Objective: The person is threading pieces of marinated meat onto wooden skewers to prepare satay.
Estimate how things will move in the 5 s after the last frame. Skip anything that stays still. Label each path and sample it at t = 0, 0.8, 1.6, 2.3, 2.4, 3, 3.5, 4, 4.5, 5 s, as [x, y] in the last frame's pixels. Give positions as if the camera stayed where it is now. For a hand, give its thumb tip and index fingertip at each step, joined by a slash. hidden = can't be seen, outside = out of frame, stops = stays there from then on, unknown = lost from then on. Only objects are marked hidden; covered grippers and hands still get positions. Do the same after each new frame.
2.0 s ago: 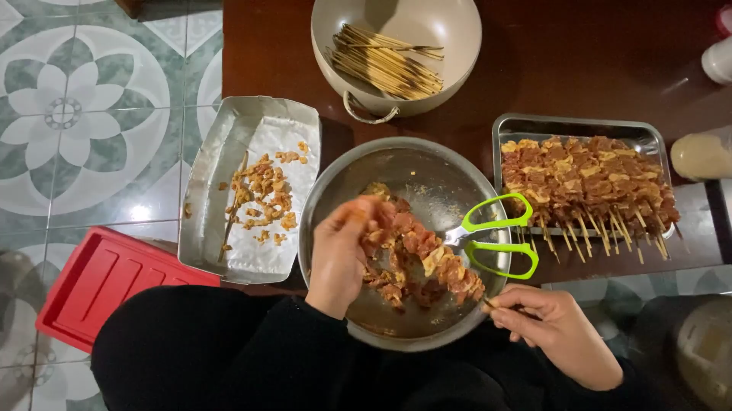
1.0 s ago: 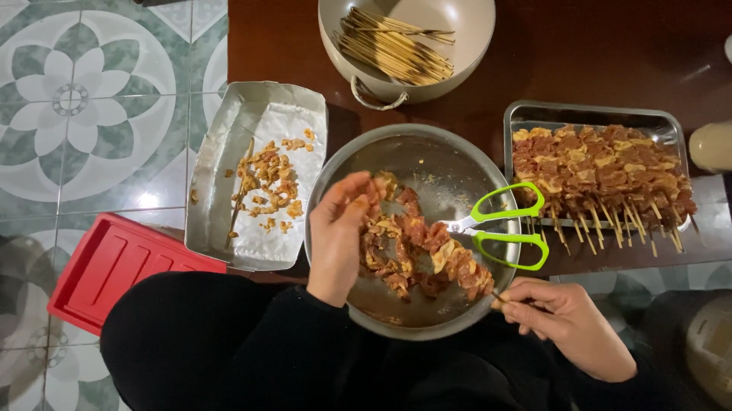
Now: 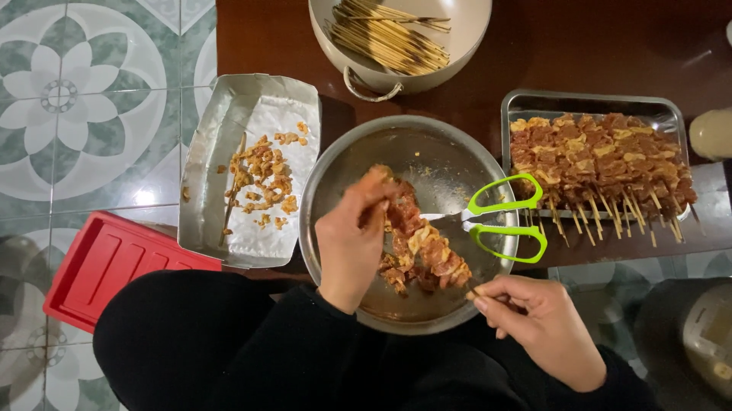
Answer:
wooden skewer full of meat: [424, 240] [425, 239] [424, 239] [419, 239] [418, 240] [411, 232] [409, 233] [417, 235] [434, 227] [485, 193]
left hand: [383, 207]/[383, 173] [376, 202]/[370, 179] [372, 191]/[377, 184] [369, 208]/[382, 196] [371, 207]/[383, 197] [368, 196]/[368, 170] [384, 203]/[381, 185] [397, 207]/[406, 190] [446, 239]/[454, 218] [459, 230]/[427, 186]
right hand: [480, 305]/[471, 308] [496, 307]/[479, 308] [492, 305]/[478, 305] [480, 307]/[465, 307] [472, 313]/[460, 309] [456, 293]/[440, 289] [439, 303]/[440, 300] [449, 301]/[438, 298] [461, 297]/[453, 294] [500, 278]/[499, 269]

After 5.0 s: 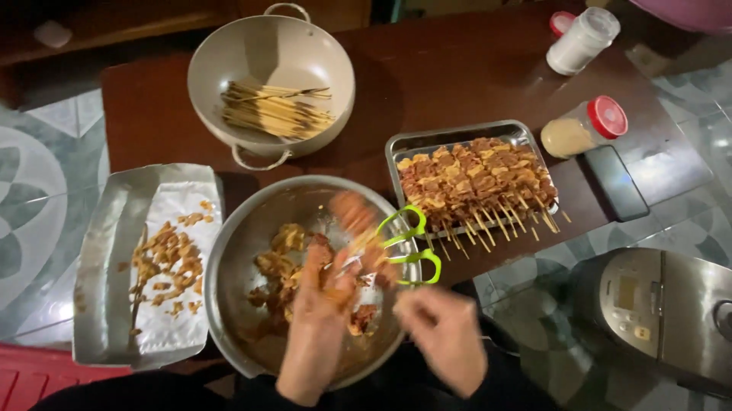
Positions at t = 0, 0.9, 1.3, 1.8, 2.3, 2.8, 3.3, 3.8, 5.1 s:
thin wooden skewer: hidden hidden hidden [281, 103] [301, 146] [334, 217] [405, 321] [360, 352] [345, 342]
strip of marinated meat: hidden hidden hidden hidden hidden hidden [314, 302] [296, 307] [295, 306]
left hand: [346, 283]/[320, 248] [343, 294]/[346, 280] [336, 303]/[340, 289] [352, 325]/[349, 325] [294, 337]/[289, 327] [311, 323]/[305, 321] [304, 315]/[309, 312] [286, 318]/[287, 307] [299, 322]/[294, 301]
right hand: [400, 316]/[399, 307] [360, 115]/[359, 110] [291, 115]/[292, 110] [308, 124]/[315, 119] [283, 109]/[282, 99] [365, 217]/[364, 212] [421, 354]/[398, 316] [392, 378]/[371, 364] [371, 371]/[351, 351]

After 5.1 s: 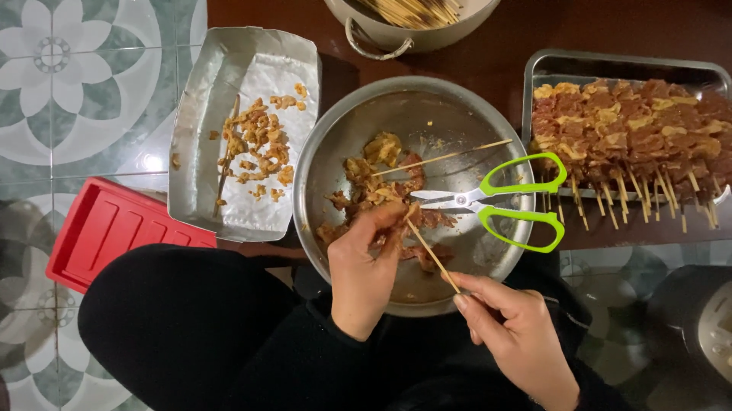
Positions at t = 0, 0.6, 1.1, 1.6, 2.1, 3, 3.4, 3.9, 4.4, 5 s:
thin wooden skewer: [440, 268] [434, 268] [443, 269] [434, 254] [434, 257] [431, 257] [432, 254] [433, 250] [431, 255] [442, 265]
strip of marinated meat: [400, 217] [395, 210] [401, 212] [404, 219] [407, 225] [395, 218] [408, 222] [406, 221] [403, 221] [410, 234]
left hand: [401, 235]/[401, 212] [371, 212]/[370, 193] [381, 215]/[373, 199] [372, 208]/[367, 196] [394, 221]/[394, 202] [385, 216]/[358, 179] [397, 229]/[381, 184] [366, 211]/[358, 182] [380, 222]/[378, 195] [373, 220]/[361, 177]
right hand: [464, 306]/[444, 280] [463, 311]/[444, 286] [466, 305]/[443, 287] [469, 311]/[452, 285] [469, 309]/[456, 285] [469, 314]/[454, 288] [468, 310]/[451, 287] [469, 309]/[457, 283] [467, 302]/[457, 277] [485, 306]/[465, 288]

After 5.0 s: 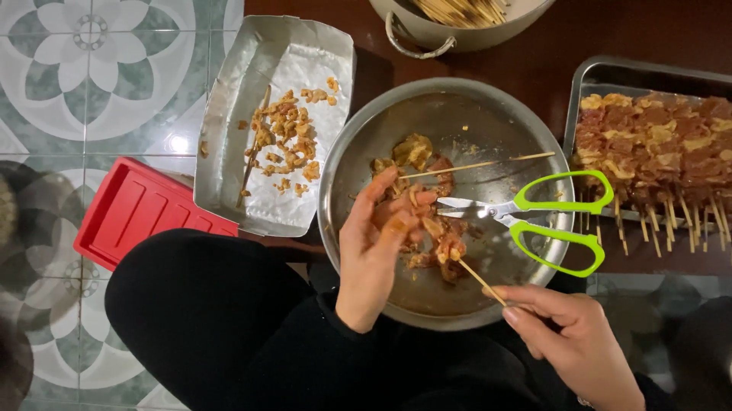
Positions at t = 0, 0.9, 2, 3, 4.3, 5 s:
thin wooden skewer: [469, 269] [461, 265] [464, 269] [463, 269] [464, 271] [522, 237]
strip of marinated meat: [443, 236] [437, 227] [444, 233] [442, 231] [444, 240] [516, 225]
left hand: [405, 219]/[396, 173] [424, 226]/[414, 204] [416, 234]/[430, 217] [414, 227]/[423, 213] [418, 211]/[432, 213] [453, 219]/[440, 224]
right hand: [512, 317]/[492, 296] [492, 310]/[469, 291] [495, 315]/[476, 292] [494, 314]/[472, 294] [484, 310]/[475, 288] [545, 295]/[533, 271]

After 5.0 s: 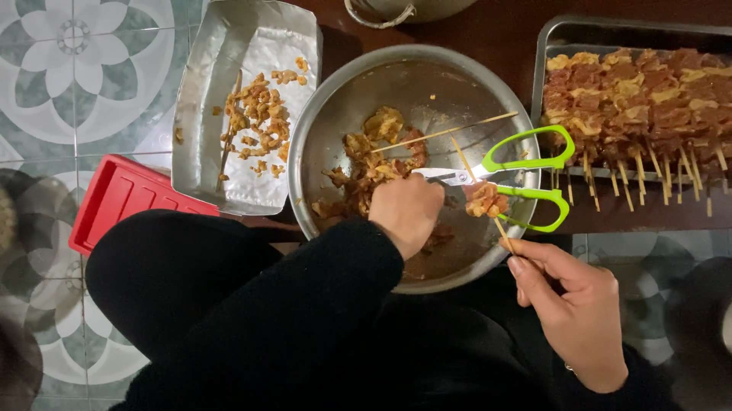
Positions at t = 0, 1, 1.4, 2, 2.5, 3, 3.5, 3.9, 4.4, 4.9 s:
thin wooden skewer: [492, 211] [463, 240] [472, 230] [466, 235] [455, 243] [479, 224] [499, 210] [468, 227] [459, 235] [449, 238]
thin wooden skewer: [444, 132] [444, 132] [444, 132] [444, 132] [444, 132] [444, 132] [435, 83] [432, 89] stops
strip of marinated meat: [485, 200] [455, 231] [465, 221] [459, 226] [446, 233] [472, 210] [494, 199] [463, 220] [451, 226] [441, 229]
reddish piece of marinated meat: [415, 148] [415, 148] [415, 148] [415, 148] [415, 148] [415, 148] [410, 158] [406, 166] [390, 196] [385, 187]
left hand: [430, 201]/[418, 207] [363, 183]/[372, 183] [391, 223]/[394, 226] [398, 175]/[398, 172] [394, 183]/[401, 180] [424, 185]/[435, 168] [418, 146]/[414, 139] [392, 163]/[390, 166] [385, 185]/[390, 186] [366, 180]/[375, 173]
right hand: [516, 267]/[504, 245] [501, 294]/[484, 271] [505, 283]/[490, 263] [502, 288]/[488, 266] [485, 289]/[474, 274] [504, 276]/[495, 255] [527, 267]/[514, 248] [511, 287]/[492, 268] [496, 289]/[477, 270] [488, 292]/[470, 274]

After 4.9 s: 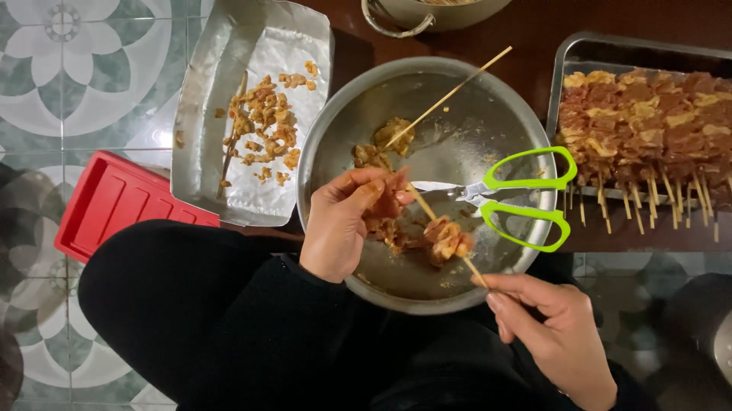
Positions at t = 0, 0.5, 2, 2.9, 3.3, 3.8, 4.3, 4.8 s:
thin wooden skewer: [456, 248] [452, 251] [452, 255] [454, 236] [457, 237] [475, 231] [476, 237] [468, 247]
strip of marinated meat: [448, 239] [443, 241] [443, 246] [453, 232] [461, 244] [478, 238] [479, 242] [470, 251]
reddish piece of marinated meat: [393, 194] [394, 196] [401, 197] [437, 207] [449, 222] [464, 214] [465, 218] [454, 229]
left hand: [375, 187]/[385, 180] [388, 189]/[399, 180] [380, 184]/[386, 180] [417, 211]/[416, 177] [441, 223]/[451, 208] [410, 198]/[406, 171] [387, 185]/[393, 181] [388, 182]/[401, 177]
right hand: [495, 304]/[477, 285] [490, 305]/[472, 284] [489, 304]/[473, 287] [484, 292]/[468, 273] [483, 287]/[470, 272] [503, 286]/[493, 276] [506, 287]/[496, 280] [500, 297]/[489, 295]

